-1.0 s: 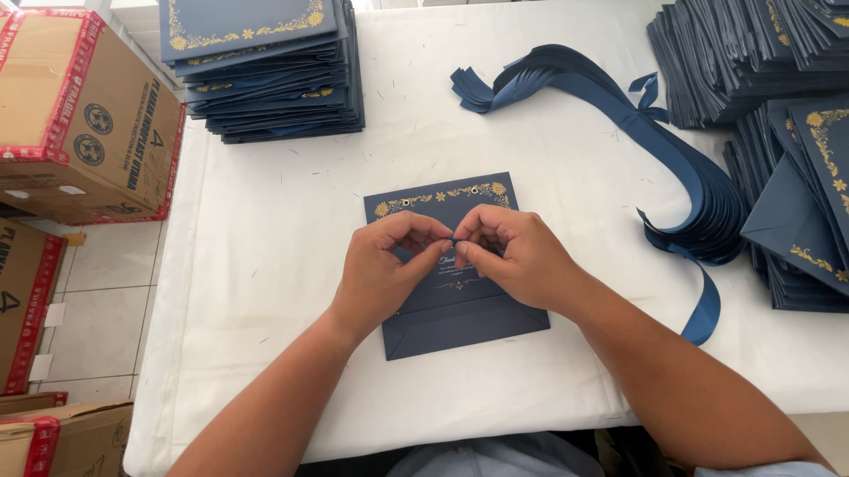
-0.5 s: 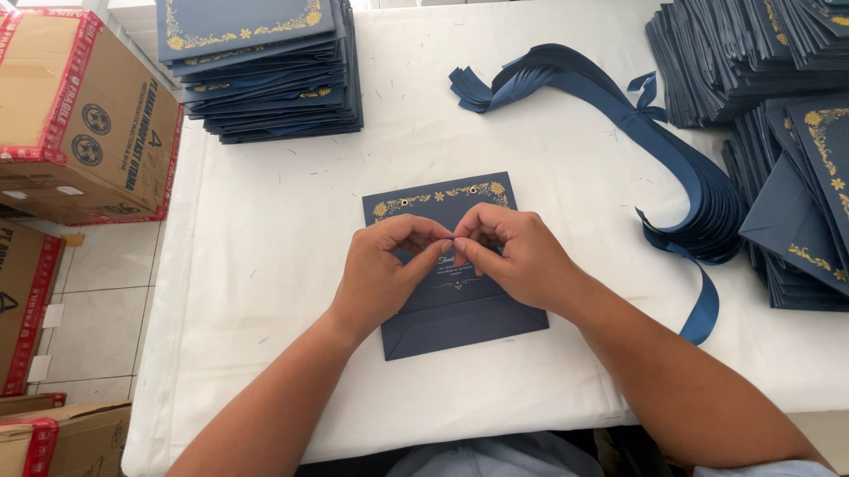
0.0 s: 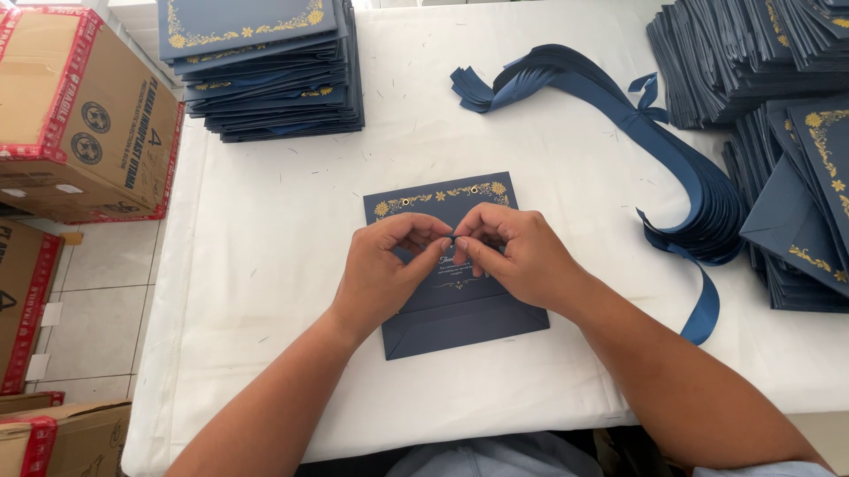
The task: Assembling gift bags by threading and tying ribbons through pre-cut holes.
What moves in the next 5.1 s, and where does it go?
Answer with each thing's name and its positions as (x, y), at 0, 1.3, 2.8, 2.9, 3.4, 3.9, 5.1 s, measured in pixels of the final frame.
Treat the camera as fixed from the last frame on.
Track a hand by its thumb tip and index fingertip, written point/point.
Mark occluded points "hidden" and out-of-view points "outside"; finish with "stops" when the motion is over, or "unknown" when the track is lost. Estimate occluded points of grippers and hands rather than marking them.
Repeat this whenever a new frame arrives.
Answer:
navy gift bag with gold floral border: (456, 272) (456, 272) (456, 272) (456, 272) (456, 272) (458, 285) (459, 331)
single blue satin ribbon: (702, 318) (703, 317) (699, 325) (698, 326) (692, 332) (700, 327) (679, 335)
left hand: (451, 242)/(451, 234) (446, 251)/(451, 246) (449, 243)/(451, 242) (449, 243)/(451, 242) (445, 238)/(449, 240) (438, 257)/(423, 188) (432, 247)/(431, 245)
right hand: (460, 242)/(457, 248) (462, 247)/(459, 249) (462, 241)/(462, 246) (460, 237)/(459, 245) (459, 237)/(456, 242) (479, 217)/(484, 223) (449, 243)/(457, 244)

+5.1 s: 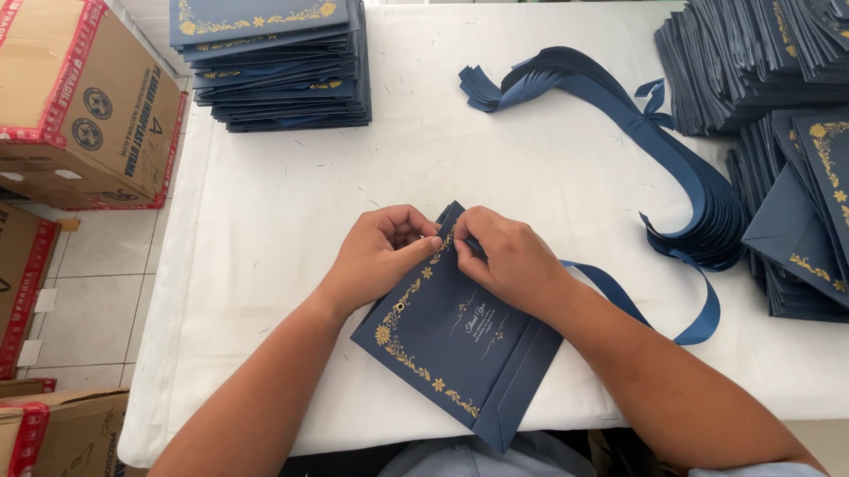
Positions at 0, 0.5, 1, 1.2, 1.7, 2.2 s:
single blue satin ribbon: (683, 339) (684, 339) (683, 340) (679, 339) (675, 327) (655, 306)
left hand: (439, 243)/(438, 242) (443, 252)/(446, 241) (447, 245)/(442, 239) (444, 246)/(439, 239) (406, 224)/(408, 213) (435, 252)/(439, 239)
right hand: (455, 240)/(463, 241) (456, 243)/(466, 248) (456, 245)/(463, 249) (458, 246)/(460, 244) (448, 279)/(461, 231) (476, 259)/(465, 232)

